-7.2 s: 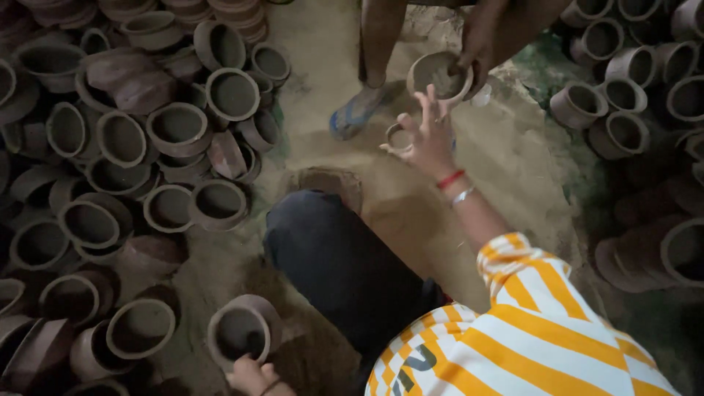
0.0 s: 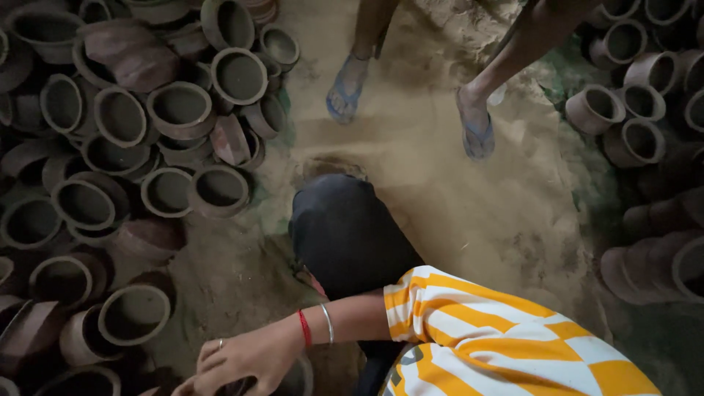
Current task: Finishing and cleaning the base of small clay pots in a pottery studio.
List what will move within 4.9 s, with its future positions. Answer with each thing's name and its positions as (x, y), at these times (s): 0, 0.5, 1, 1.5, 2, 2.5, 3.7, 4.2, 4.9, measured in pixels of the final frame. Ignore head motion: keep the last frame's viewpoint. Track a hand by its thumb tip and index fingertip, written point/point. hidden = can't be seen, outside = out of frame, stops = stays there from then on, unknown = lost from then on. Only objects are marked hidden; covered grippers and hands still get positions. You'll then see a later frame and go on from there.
small clay pot: (275, 379) (179, 379) (206, 375) (260, 376) (214, 323) (245, 348) (231, 316) (254, 326) (267, 358)
small steel scraping cup: (234, 387) (217, 312) (225, 325) (240, 340) (246, 278) (249, 311) (207, 271) (214, 284) (226, 317)
right hand: outside (206, 338)/(200, 305) (219, 341)/(200, 321) (248, 350)/(224, 336) (248, 285)/(229, 269) (254, 313)/(217, 320) (208, 298)/(192, 282) (232, 276)/(199, 281) (259, 323)/(218, 329)

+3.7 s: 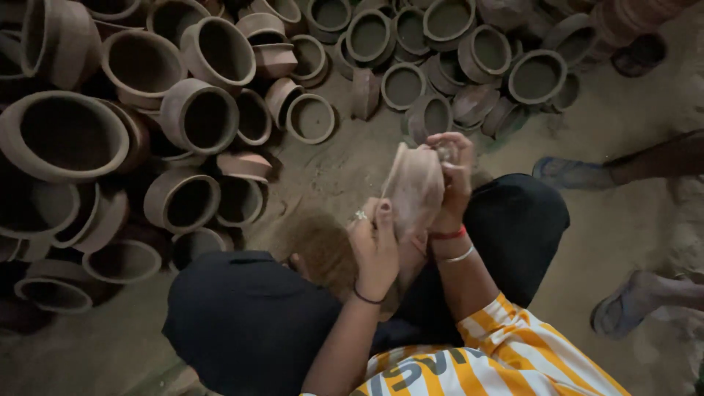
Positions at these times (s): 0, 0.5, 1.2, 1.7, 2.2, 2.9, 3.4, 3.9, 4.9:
small clay pot: (414, 192) (418, 215) (419, 240) (412, 213) (383, 197) (378, 199) (387, 205) (382, 202) (382, 196)
small steel scraping cup: (445, 155) (437, 166) (456, 190) (433, 205) (410, 219) (404, 219) (408, 224) (422, 211) (401, 217)
left hand: (384, 201)/(386, 214) (372, 207)/(371, 232) (370, 217)/(370, 244) (372, 203)/(375, 231) (380, 206)/(384, 229) (359, 196)/(368, 220) (351, 193)/(368, 211) (337, 188)/(359, 205) (344, 186)/(360, 214)
right hand: (423, 168)/(428, 149) (457, 176)/(430, 153) (460, 218)/(447, 190) (432, 220)/(450, 175) (386, 222)/(404, 190) (393, 233)/(398, 198) (381, 233)/(387, 210) (405, 221)/(415, 210) (380, 214)/(389, 193)

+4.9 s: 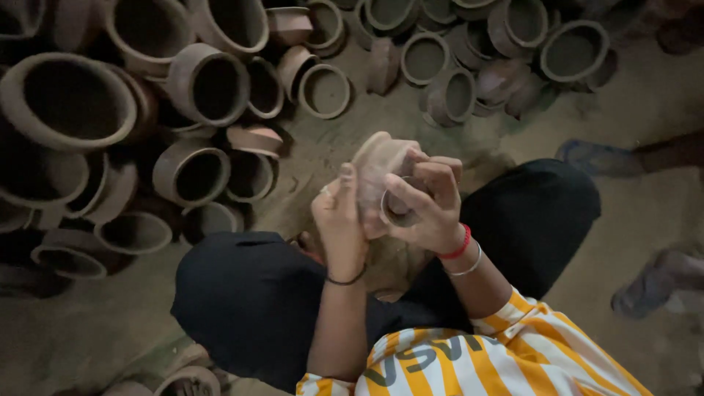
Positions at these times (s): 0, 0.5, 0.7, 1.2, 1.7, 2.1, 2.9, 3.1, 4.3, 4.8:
small clay pot: (383, 181) (348, 173) (359, 176) (389, 184) (424, 187) (409, 194) (408, 194) (408, 199) (410, 198) (410, 192)
small steel scraping cup: (403, 204) hidden hidden hidden (426, 217) (440, 226) (439, 215) (438, 221) hidden (437, 214)
left hand: (343, 170)/(359, 199) (303, 185)/(308, 169) unknown
right hand: (380, 199)/(390, 179) (620, 283)/(613, 278) (655, 378)/(643, 370) (638, 294)/(645, 290) (398, 219)/(421, 188) (416, 226)/(430, 199) (415, 231)/(447, 189) (412, 227)/(433, 197) (431, 207)/(426, 180) (411, 210)/(436, 178)

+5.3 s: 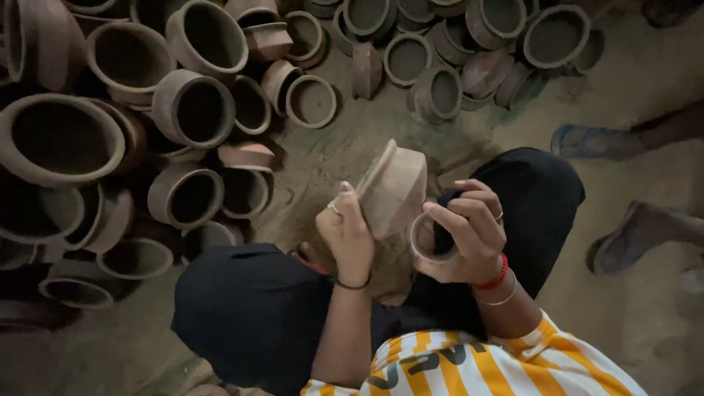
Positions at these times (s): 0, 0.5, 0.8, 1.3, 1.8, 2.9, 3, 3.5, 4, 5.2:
small clay pot: (391, 189) (389, 198) (402, 185) (400, 214) (395, 212) (400, 221) (399, 219) (406, 194) (349, 180) (370, 176)
small steel scraping cup: (435, 236) (418, 230) (502, 150) (461, 191) (438, 193) (455, 202) (450, 202) (468, 175) (420, 193) (375, 237)
left hand: (344, 188)/(356, 224) (336, 185)/(359, 194) (353, 190)/(371, 181) (344, 234)/(374, 193) (446, 250)/(439, 225) (430, 279)/(420, 229) (448, 269)/(445, 232) (423, 252)/(420, 234) (292, 188)/(315, 170) (318, 177)/(340, 186)
right hand: (416, 235)/(426, 202) (393, 230)/(410, 207) (530, 170)/(501, 126) (457, 213)/(435, 173) (442, 204)/(421, 179) (456, 225)/(434, 188) (452, 222)/(432, 187) (480, 189)/(458, 159) (424, 208)/(407, 172) (355, 242)/(382, 201)

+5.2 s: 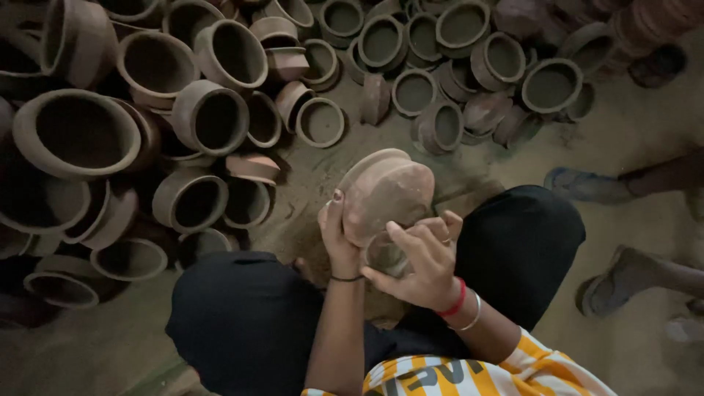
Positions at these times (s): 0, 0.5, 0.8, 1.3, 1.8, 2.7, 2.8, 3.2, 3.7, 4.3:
small clay pot: (385, 198) (387, 207) (388, 203) (384, 203) (368, 199) (356, 192) (363, 194) (362, 197) (353, 191) (348, 168)
small steel scraping cup: (387, 255) (412, 238) (412, 207) (408, 209) (424, 211) (461, 230) (480, 230) (461, 226) (407, 229) (387, 237)
left hand: (334, 196)/(354, 206) (336, 199)/(360, 187) (339, 198)/(365, 188) (332, 199)/(353, 193) (310, 203)/(341, 175) (303, 201)/(325, 173) (307, 201)/(327, 173) (309, 203)/(339, 172) (303, 198)/(323, 168) (309, 191)/(324, 168)
right hand: (367, 259)/(397, 221) (395, 238)/(419, 213) (384, 218)/(424, 184) (381, 224)/(411, 186) (392, 227)/(423, 182) (442, 248)/(476, 199) (512, 259)/(485, 193) (454, 261)/(517, 209) (382, 237)/(418, 202) (367, 243)/(389, 211)

